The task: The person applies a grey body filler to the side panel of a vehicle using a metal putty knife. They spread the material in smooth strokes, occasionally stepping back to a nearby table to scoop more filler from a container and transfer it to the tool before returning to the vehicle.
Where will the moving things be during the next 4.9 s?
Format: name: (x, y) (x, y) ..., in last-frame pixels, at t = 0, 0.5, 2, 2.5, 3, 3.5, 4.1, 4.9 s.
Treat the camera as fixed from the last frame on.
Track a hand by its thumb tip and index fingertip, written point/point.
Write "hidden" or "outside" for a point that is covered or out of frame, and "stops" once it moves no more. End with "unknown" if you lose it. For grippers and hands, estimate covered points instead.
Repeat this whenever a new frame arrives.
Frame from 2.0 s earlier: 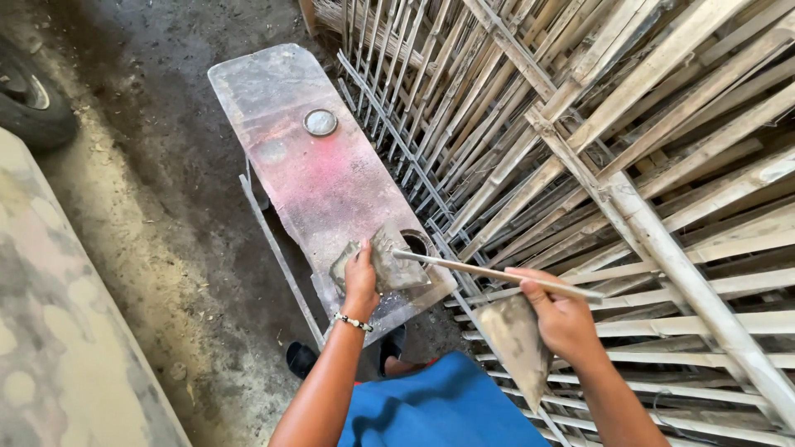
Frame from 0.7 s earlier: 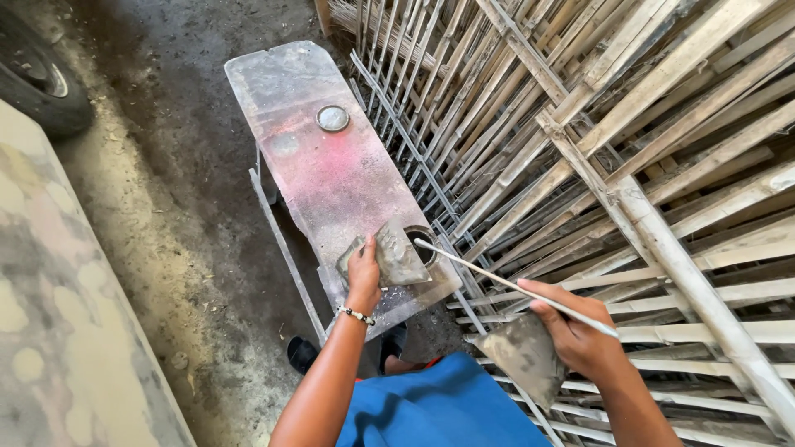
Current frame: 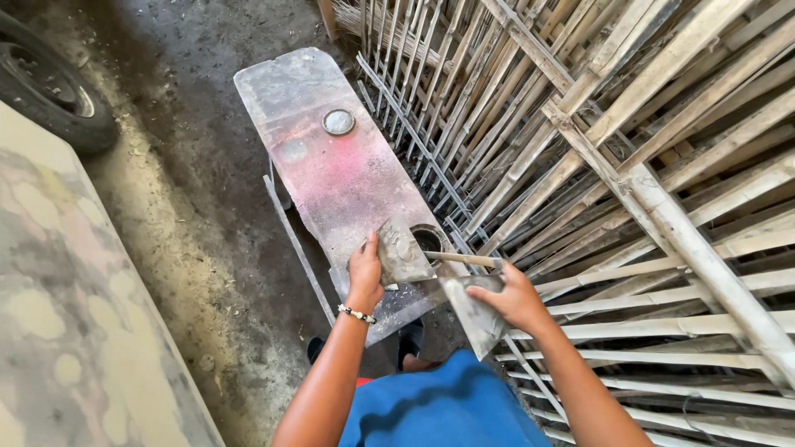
metal putty blade with grey filler: (402, 253) (378, 242) (48, 361) (43, 303) outside outside outside outside
worn metal putty spreader: (476, 313) (404, 274) (182, 344) (95, 285) (31, 144) outside outside outside
left hand: (371, 232)/(385, 233) (352, 249)/(368, 247) outside/(10, 350) outside/(18, 318) outside outside outside outside
right hand: (470, 291)/(482, 264) (441, 261)/(424, 255) (186, 329)/(185, 308) (85, 272)/(87, 258) (25, 127)/(23, 114) outside outside outside

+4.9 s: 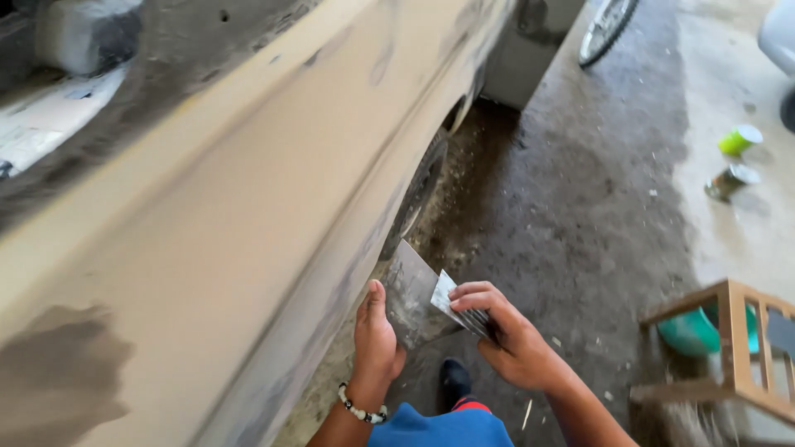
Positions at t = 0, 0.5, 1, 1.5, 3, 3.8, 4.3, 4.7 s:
metal putty blade with grey filler: (414, 296) (487, 221) (430, 266) (357, 349) (275, 386) (263, 402) (265, 409) (268, 402)
worn metal putty spreader: (460, 305) (531, 215) (512, 225) (412, 349) (147, 207) (142, 198) (243, 294) (201, 148)
left hand: (371, 283)/(396, 275) (439, 213)/(458, 206) (407, 296)/(410, 273) (366, 390)/(363, 351) (239, 445)/(245, 397) outside/(227, 415) outside/(227, 420) outside/(231, 414)
right hand: (493, 344)/(457, 307) (535, 231)/(518, 205) (525, 230)/(503, 213) (432, 368)/(396, 354) (159, 237)/(96, 221) (156, 209)/(121, 203) (246, 317)/(218, 305) (215, 168)/(168, 153)

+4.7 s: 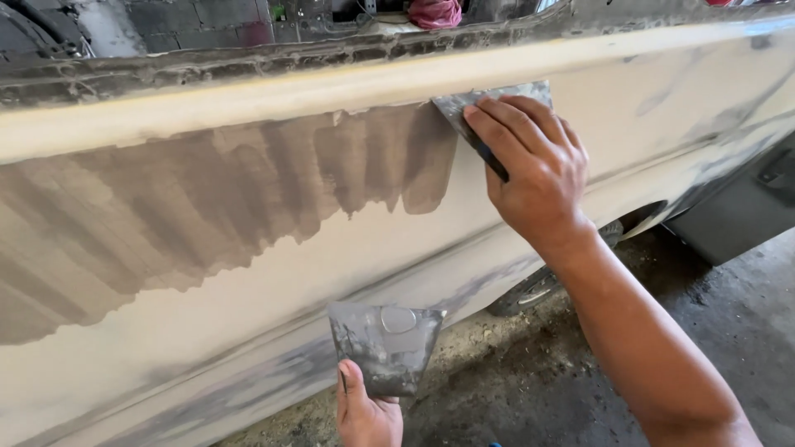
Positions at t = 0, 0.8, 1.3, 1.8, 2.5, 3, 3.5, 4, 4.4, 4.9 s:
metal putty blade with grey filler: (384, 345) (384, 339) (379, 336) (400, 317) (432, 324) (460, 268) (463, 284) (458, 301) (449, 306) (447, 308)
worn metal putty spreader: (491, 117) (497, 141) (458, 227) (461, 303) (470, 329) (503, 198) (508, 254) (536, 288) (550, 289) (484, 311)
left hand: (338, 365)/(353, 337) (342, 358)/(359, 331) (337, 357)/(350, 326) (374, 336)/(383, 308) (405, 336)/(417, 316) (425, 280)/(435, 261) (414, 295)/(434, 271) (404, 296)/(435, 273) (393, 304)/(422, 280) (419, 325)/(443, 308)
right hand: (487, 135)/(473, 111) (502, 154)/(486, 134) (455, 250)/(440, 229) (471, 321)/(446, 297) (484, 340)/(459, 329) (539, 213)/(505, 190) (532, 265)/(497, 241) (562, 305)/(523, 286) (567, 307)/(552, 287) (494, 341)/(477, 308)

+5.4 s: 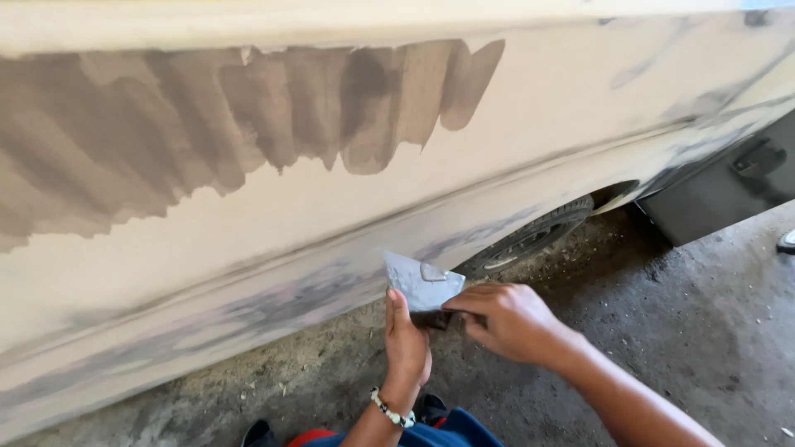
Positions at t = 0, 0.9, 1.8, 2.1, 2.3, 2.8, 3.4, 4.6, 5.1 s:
metal putty blade with grey filler: (421, 286) (420, 280) (395, 292) (395, 292) (394, 293) (390, 300) (387, 299) (384, 302) (393, 296)
worn metal putty spreader: (447, 310) (532, 75) (510, 143) (525, 57) (510, 58) (494, 112) (482, 61) (501, 97) (526, 76)
left hand: (390, 293)/(401, 278) (375, 286)/(399, 267) (352, 297)/(372, 277) (351, 298)/(370, 280) (349, 300)/(368, 283) (346, 307)/(366, 284) (341, 306)/(361, 285) (337, 311)/(358, 287) (347, 302)/(370, 282)
right hand: (467, 322)/(448, 304) (544, 93)/(527, 66) (509, 150)/(500, 140) (516, 77)/(509, 51) (504, 78)/(494, 52) (473, 126)/(479, 105) (476, 90)/(463, 59) (478, 118)/(478, 97) (522, 100)/(509, 75)

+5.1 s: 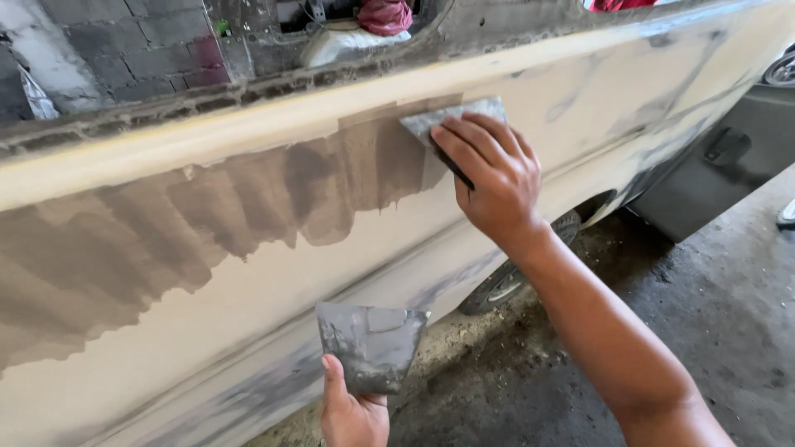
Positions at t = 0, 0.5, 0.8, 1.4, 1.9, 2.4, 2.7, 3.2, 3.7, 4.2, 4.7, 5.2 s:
metal putty blade with grey filler: (369, 345) (388, 336) (419, 315) (449, 288) (438, 286) (410, 311) (396, 319) (416, 297) (401, 300) (400, 310) (397, 315) (388, 329)
worn metal putty spreader: (450, 130) (455, 245) (475, 288) (490, 282) (500, 161) (463, 158) (446, 219) (491, 114) (463, 201) (472, 144) (466, 166) (440, 203)
left hand: (321, 357)/(346, 333) (343, 352)/(364, 324) (397, 337)/(406, 308) (440, 313)/(440, 288) (414, 304)/(414, 283) (378, 324)/(385, 307) (362, 329)/(370, 314) (381, 305)/(391, 287) (366, 314)/(375, 297) (366, 322)/(374, 303) (360, 326)/(373, 303) (358, 344)/(377, 336)
right hand: (452, 150)/(435, 131) (460, 256)/(443, 245) (482, 312)/(459, 292) (506, 312)/(481, 288) (510, 180)/(490, 160) (451, 177)/(447, 158) (446, 238)/(433, 220) (487, 135)/(476, 110) (460, 218)/(451, 206) (455, 166)/(453, 148) (459, 186)/(452, 172) (429, 221)/(424, 204)

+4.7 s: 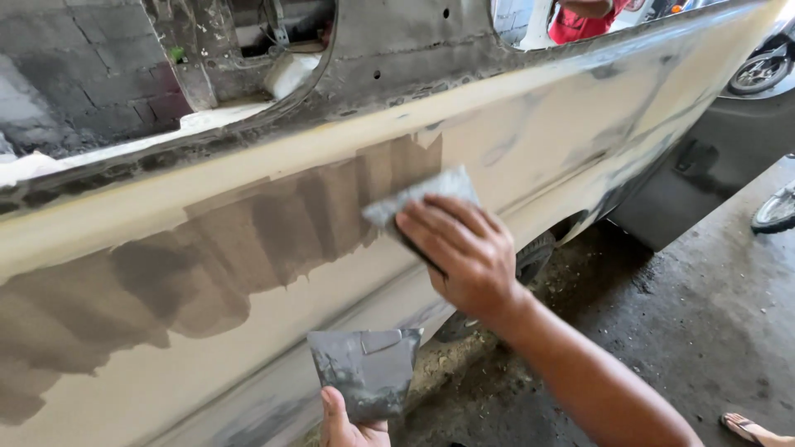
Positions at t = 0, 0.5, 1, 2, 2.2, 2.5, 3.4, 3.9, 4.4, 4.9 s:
metal putty blade with grey filler: (364, 370) (361, 379) (352, 378) (353, 381) (346, 379) (390, 353) (519, 275) (536, 259) (513, 258) (495, 277)
worn metal putty spreader: (419, 211) (395, 251) (363, 172) (337, 198) (340, 263) (398, 293) (611, 226) (593, 245) (587, 284) (606, 229)
left hand: (319, 389)/(338, 356) (326, 400)/(351, 386) (304, 402)/(323, 368) (307, 402)/(326, 370) (302, 401)/(319, 373) unknown
right hand: (412, 233)/(402, 220) (385, 271)/(376, 255) (369, 199)/(339, 178) (347, 236)/(315, 211) (328, 293)/(315, 270) (409, 304)/(403, 270) (633, 225)/(630, 208) (615, 255)/(608, 241) (613, 278)/(609, 270) (629, 244)/(611, 246)

